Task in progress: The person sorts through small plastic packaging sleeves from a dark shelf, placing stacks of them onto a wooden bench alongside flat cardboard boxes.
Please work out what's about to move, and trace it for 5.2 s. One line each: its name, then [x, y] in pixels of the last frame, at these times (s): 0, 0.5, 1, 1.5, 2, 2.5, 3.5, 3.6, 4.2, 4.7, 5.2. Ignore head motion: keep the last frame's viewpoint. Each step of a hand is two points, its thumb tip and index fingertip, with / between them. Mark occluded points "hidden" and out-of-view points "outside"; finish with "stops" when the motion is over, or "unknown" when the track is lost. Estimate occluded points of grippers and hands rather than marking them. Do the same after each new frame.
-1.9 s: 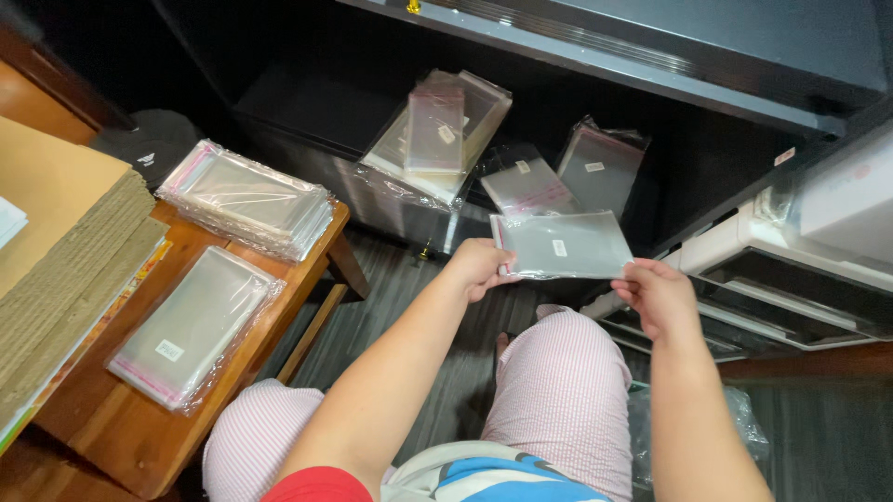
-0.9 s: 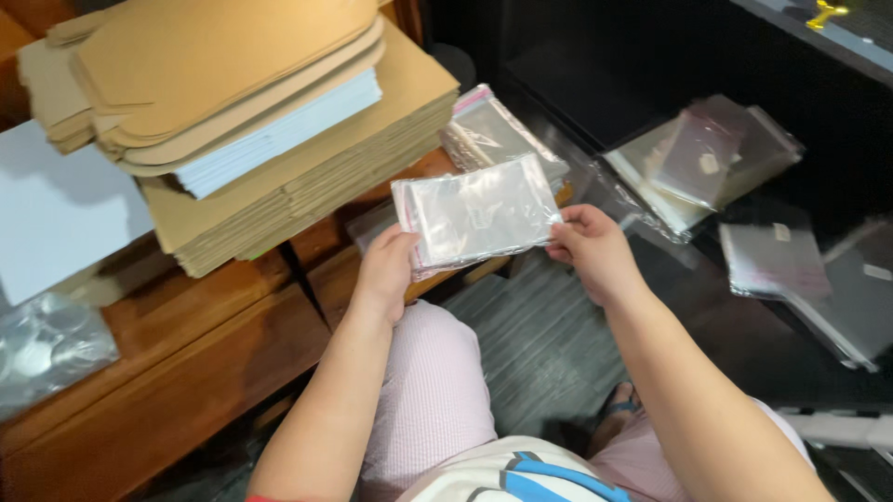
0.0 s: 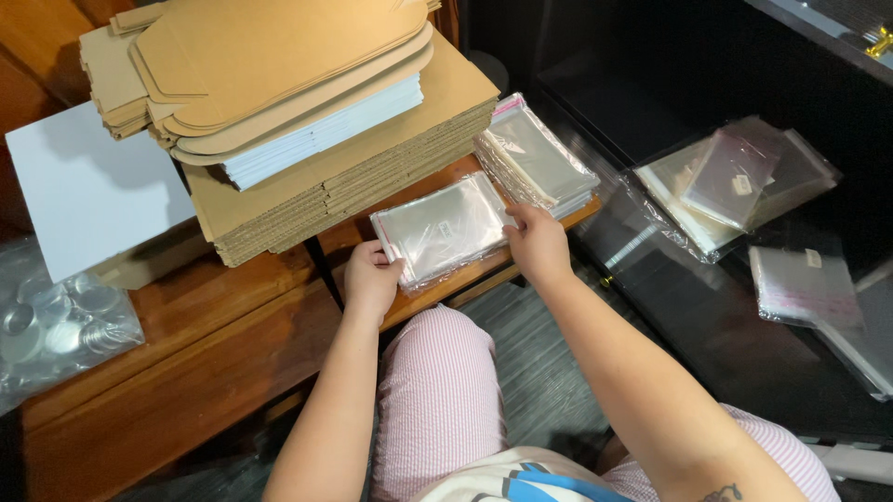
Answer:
clear sleeve pack with pink strip: [865, 335] [865, 335] [865, 335] [865, 335] outside outside [862, 335] [848, 334] [801, 352] [779, 356] [573, 242]
left hand: [403, 263]/[384, 246] [403, 267]/[380, 243] [405, 266]/[382, 247] [619, 243]/[606, 223] [785, 317]/[759, 318] [839, 315]/[818, 302] [808, 345]/[786, 340] [804, 342]/[778, 329] [750, 344]/[736, 328] [710, 349]/[711, 338] [515, 264]/[514, 252]
right hand: [507, 228]/[509, 213] [512, 238]/[508, 220] [519, 243]/[517, 219] [788, 295]/[802, 280] [855, 376]/[875, 368] [862, 387]/[872, 372] [811, 366]/[818, 362] [861, 368]/[881, 367] [878, 412]/[879, 406] [866, 416]/[875, 404] [646, 275]/[654, 254]

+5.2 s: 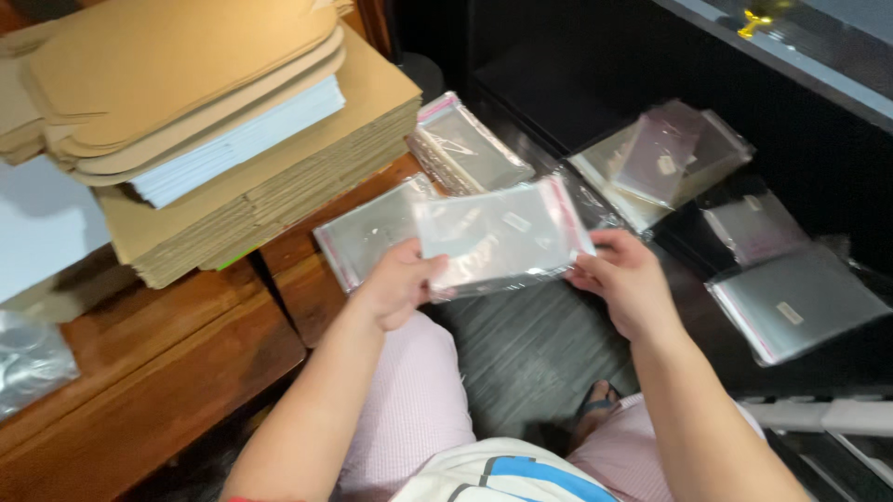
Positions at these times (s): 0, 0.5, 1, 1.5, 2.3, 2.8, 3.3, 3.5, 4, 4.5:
clear sleeve pack with pink strip: [502, 234] [381, 232] [376, 232] [380, 232] [393, 241] stops
clear sleeve pack with pink strip: [798, 303] [798, 303] [798, 303] [798, 303] [798, 303] [798, 303] [781, 308] [761, 323] [743, 325] [761, 338]
left hand: [453, 261]/[454, 250] [341, 255]/[340, 246] [337, 264]/[316, 253] [336, 266]/[315, 254] [403, 240]/[385, 230] [673, 292]/[669, 286] [746, 324]/[716, 318] [724, 331]/[696, 325] [701, 337]/[682, 329] [710, 337]/[700, 334]
right hand: [579, 260]/[586, 240] [454, 235]/[456, 219] [448, 235]/[456, 212] [457, 231]/[458, 225] [522, 234]/[523, 228] [806, 303]/[829, 299] [800, 335]/[815, 332] [823, 336]/[873, 328] [824, 337]/[831, 333] [864, 363]/[862, 356]

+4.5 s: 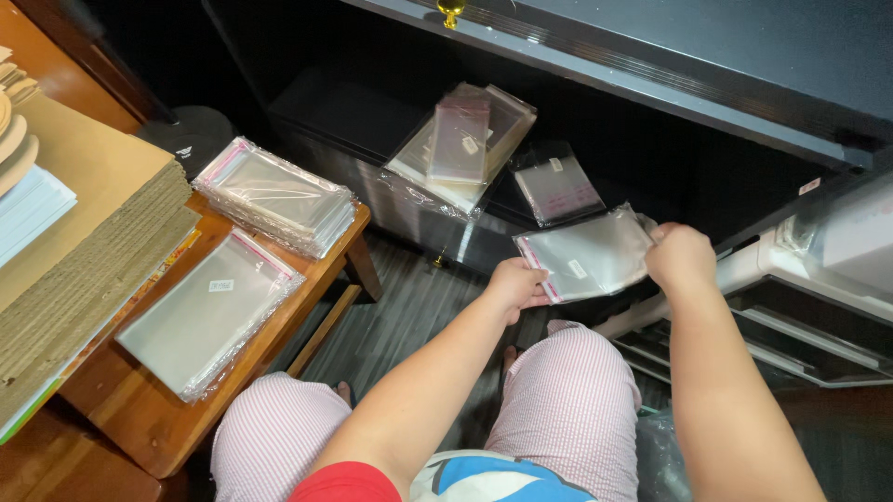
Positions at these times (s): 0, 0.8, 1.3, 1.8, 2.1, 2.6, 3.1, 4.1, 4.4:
clear sleeve pack with pink strip: [586, 257] [340, 272] [190, 300] [188, 300] [187, 300] [187, 294] stops
small square sleeve pack with pink print: [557, 184] [557, 184] [557, 184] [557, 184] [557, 184] [557, 184] [557, 184] [540, 186] [544, 202]
left hand: [550, 271]/[545, 271] [293, 310]/[296, 302] [161, 345]/[154, 339] [165, 353]/[141, 351] [164, 355]/[147, 357] [179, 350]/[163, 354] [199, 331]/[169, 329] [536, 224]/[518, 210] [522, 222]/[509, 218]
right hand: [655, 246]/[654, 241] [425, 243]/[418, 219] [276, 250]/[264, 231] [278, 264]/[279, 237] [278, 282]/[284, 245] [274, 266]/[280, 229] [375, 226]/[371, 218] [561, 198]/[578, 187] [560, 215]/[578, 201]

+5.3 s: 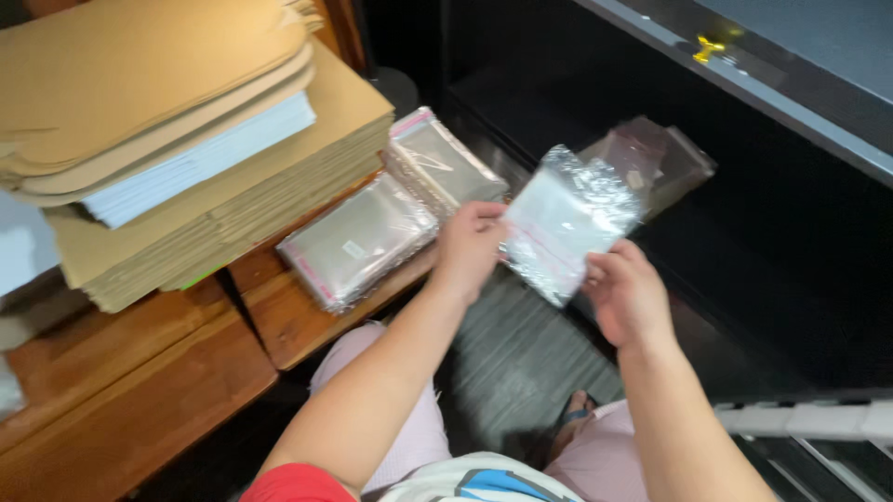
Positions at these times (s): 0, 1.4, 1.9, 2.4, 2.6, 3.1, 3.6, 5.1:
small square sleeve pack with pink print: [569, 226] [373, 232] [373, 232] [375, 231] [375, 227] [370, 239] [370, 239] hidden
narrow pinkish sleeve pack: [632, 153] [632, 153] [632, 153] [632, 153] [632, 153] [632, 153] [627, 187] [356, 234]
left hand: [507, 230]/[503, 214] [354, 248]/[330, 237] [357, 252]/[330, 240] [353, 249]/[328, 236] [365, 250]/[335, 227] [598, 228]/[589, 224] [612, 213]/[603, 222] [320, 260]/[312, 252]
right hand: [585, 255]/[596, 247] [388, 252]/[395, 265] [387, 255]/[394, 269] [390, 256]/[397, 268] [452, 239]/[455, 248] [653, 215]/[667, 215] [625, 228]/[645, 224] [405, 225]/[420, 194]

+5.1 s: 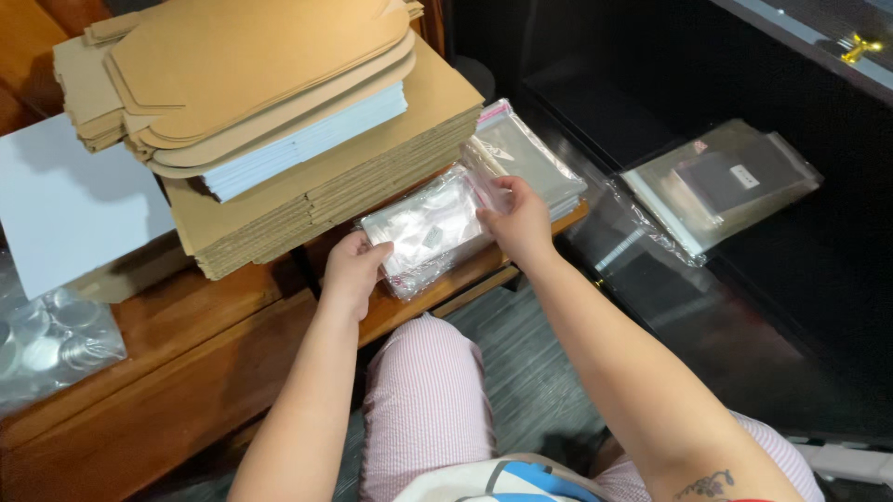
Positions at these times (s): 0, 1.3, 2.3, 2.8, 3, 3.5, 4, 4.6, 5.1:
dark silvery sleeve pack: [735, 174] [735, 174] [735, 174] [702, 202] [689, 212] [668, 230] [544, 242] [288, 311] [294, 332]
right hand: [478, 215]/[495, 185] [530, 224]/[541, 206] [696, 226]/[704, 210] [672, 235]/[679, 236] [736, 230]/[763, 229] [726, 242]/[745, 233] [622, 257]/[636, 242] [375, 299]/[372, 281] [365, 329]/[352, 320]

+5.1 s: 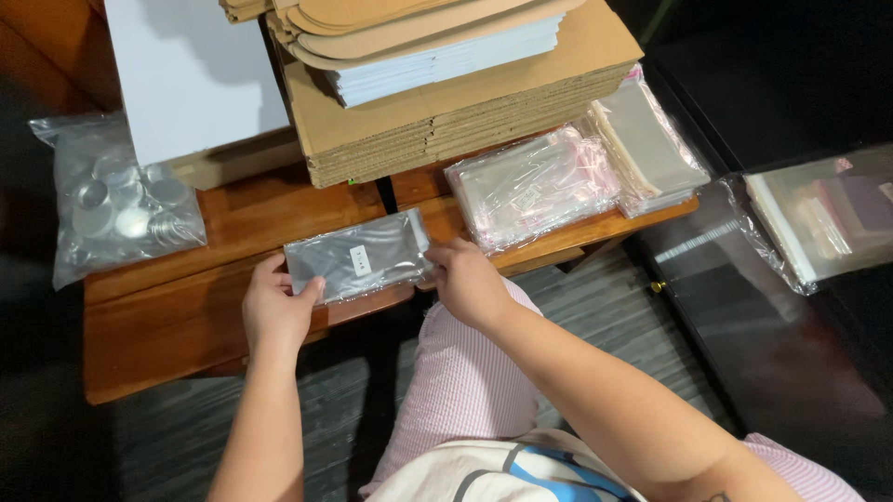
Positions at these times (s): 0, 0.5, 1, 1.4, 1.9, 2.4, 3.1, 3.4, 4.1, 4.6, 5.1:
small clear sleeve pack with white label: [865, 199] [865, 199] [865, 199] [865, 199] [860, 210] [811, 227] [769, 254] [736, 228] [383, 245] [367, 262] [368, 261]
left hand: [321, 286]/[283, 264] [350, 266]/[327, 246] [674, 219]/[672, 198] [791, 250]/[781, 239] [779, 243]/[764, 240] [779, 242]/[775, 248] [757, 267]/[739, 251] [716, 247]/[698, 231] [344, 257]/[339, 246] [318, 278]/[304, 266] [315, 278]/[299, 261]
right hand: [438, 273]/[425, 261] [441, 275]/[435, 257] [710, 228]/[714, 217] [808, 246]/[853, 215] [817, 248]/[816, 238] [821, 248]/[829, 248] [851, 277]/[857, 265] [829, 255]/[836, 237] [469, 250]/[468, 224] [430, 262]/[432, 243] [430, 267]/[426, 252]

